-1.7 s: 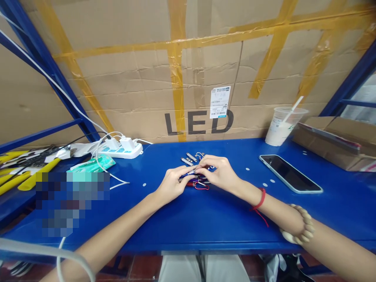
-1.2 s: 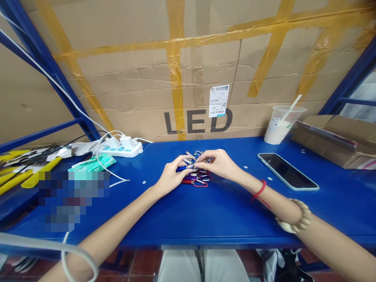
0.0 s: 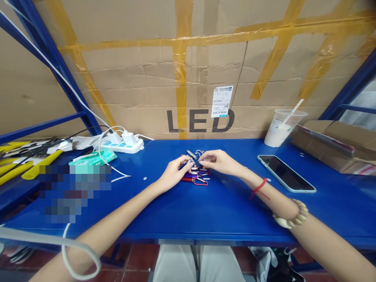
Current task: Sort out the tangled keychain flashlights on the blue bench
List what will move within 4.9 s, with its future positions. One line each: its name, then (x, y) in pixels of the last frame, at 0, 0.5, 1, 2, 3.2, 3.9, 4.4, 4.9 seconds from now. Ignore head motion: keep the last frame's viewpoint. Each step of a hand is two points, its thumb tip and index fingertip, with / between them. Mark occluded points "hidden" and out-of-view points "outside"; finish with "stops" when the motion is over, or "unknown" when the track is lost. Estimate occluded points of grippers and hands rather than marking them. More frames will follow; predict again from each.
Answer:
blue keychain flashlight: (186, 164) (189, 164) (190, 168) (189, 166) (188, 168) (189, 164) (191, 174) (196, 178)
left hand: (194, 163)/(194, 165) (196, 164)/(197, 164) (194, 169)/(198, 169) (194, 166)/(196, 165) (195, 169)/(196, 160) (196, 163)/(198, 168) (196, 174)/(197, 182) (197, 179)/(204, 178)
right hand: (200, 162)/(198, 162) (196, 159)/(194, 158) (197, 166)/(198, 168) (198, 163)/(197, 165) (197, 165)/(198, 164) (199, 162)/(196, 163) (199, 168)/(200, 172) (200, 174)/(202, 178)

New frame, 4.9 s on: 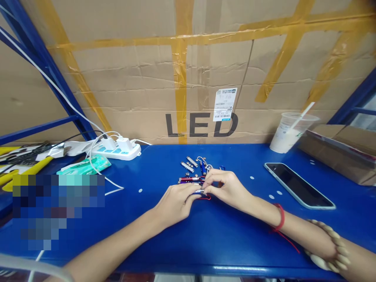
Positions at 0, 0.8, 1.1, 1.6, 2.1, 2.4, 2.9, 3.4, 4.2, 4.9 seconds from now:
blue keychain flashlight: (197, 192) (194, 188) (195, 186) (191, 183) (191, 181) (193, 189) (194, 188) (196, 192) (199, 191) (190, 181)
left hand: (199, 194)/(207, 192) (198, 190)/(204, 179) (198, 189)/(205, 181) (195, 184)/(198, 181) (197, 181)/(198, 178) (199, 189)/(196, 191) (195, 188)/(196, 190) (200, 192)/(203, 188) (199, 193)/(207, 191) (195, 179)/(200, 178)
right hand: (202, 187)/(204, 192) (202, 187)/(203, 190) (201, 184)/(205, 191) (197, 184)/(201, 188) (205, 178)/(202, 174) (204, 184)/(202, 189) (197, 190)/(201, 191) (203, 191)/(206, 195) (200, 195)/(205, 196) (203, 182)/(200, 179)

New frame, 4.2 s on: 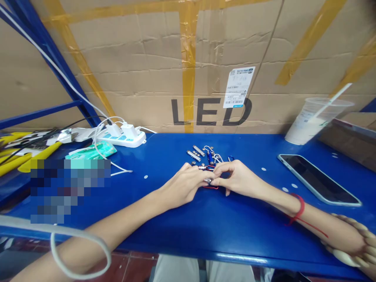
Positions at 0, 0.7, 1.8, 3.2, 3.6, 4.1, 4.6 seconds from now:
blue keychain flashlight: (206, 180) (198, 169) (201, 171) (198, 166) (197, 162) (190, 156) (187, 160)
left hand: (206, 181)/(214, 181) (202, 167)/(207, 167) (210, 175)/(211, 164) (208, 171)/(214, 160) (204, 165)/(210, 156) (200, 155)/(199, 150) (208, 167)/(194, 163)
right hand: (207, 184)/(213, 185) (210, 170)/(207, 167) (210, 172)/(211, 174) (210, 169)/(206, 168) (206, 164)/(205, 162) (231, 137)/(226, 133) (230, 158)/(230, 161)

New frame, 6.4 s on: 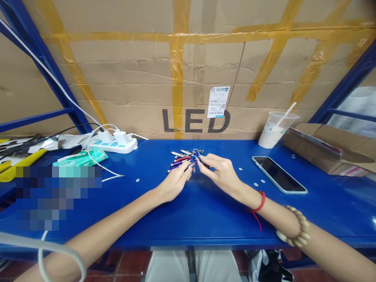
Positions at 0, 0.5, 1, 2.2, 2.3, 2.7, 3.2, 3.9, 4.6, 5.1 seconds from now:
blue keychain flashlight: (190, 164) (190, 164) (195, 181) stops
purple keychain flashlight: (176, 165) hidden hidden (182, 171) (183, 169) (183, 172) (184, 169) (182, 172) (181, 166) (179, 177)
left hand: (193, 168)/(194, 174) (192, 167)/(194, 166) (194, 172)/(193, 166) (186, 170)/(184, 169) (186, 171)/(184, 169) (184, 169)/(184, 168) (183, 167)/(184, 165) (184, 170)/(183, 168) (179, 164)/(181, 161) (182, 172)/(181, 170)
right hand: (198, 163)/(194, 165) (198, 167)/(196, 169) (209, 165)/(209, 164) (208, 165)/(206, 161) (208, 165)/(206, 161) (207, 163)/(204, 158) (208, 161)/(204, 156) (208, 158)/(204, 157) (203, 161)/(203, 160) (204, 165)/(206, 164)

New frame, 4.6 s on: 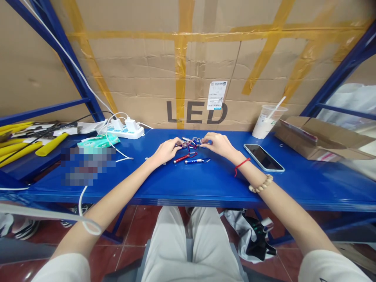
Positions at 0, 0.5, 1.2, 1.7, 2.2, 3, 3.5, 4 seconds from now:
purple keychain flashlight: (183, 145) (181, 152) (183, 156) stops
left hand: (181, 146)/(182, 144) (183, 153)/(182, 152) (175, 139)/(176, 140) (189, 160)/(189, 152) (179, 149)/(180, 146) (182, 143)/(180, 143) (187, 146)/(186, 146) (187, 149)/(189, 147)
right hand: (201, 144)/(202, 144) (202, 148)/(204, 148) (201, 160)/(202, 156) (202, 148)/(201, 146) (207, 144)/(204, 144) (205, 147)/(204, 147) (194, 150)/(193, 146) (196, 149)/(195, 151)

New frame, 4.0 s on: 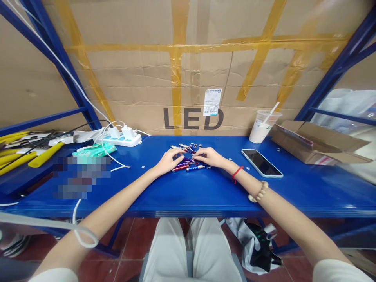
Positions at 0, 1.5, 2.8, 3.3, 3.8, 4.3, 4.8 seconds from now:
silver keychain flashlight: hidden (176, 149) (184, 145) (185, 149) (183, 148) (165, 136) (164, 136)
left hand: (184, 157)/(187, 154) (178, 157)/(181, 156) (185, 146)/(185, 144) (191, 153)/(192, 151) (190, 152)/(190, 149) (172, 134)/(170, 135) (170, 133)/(170, 136)
right hand: (194, 156)/(193, 158) (206, 150)/(204, 151) (202, 147)/(201, 147) (193, 151)/(190, 152) (190, 151)/(187, 150) (179, 151)/(176, 151) (186, 147)/(186, 147)

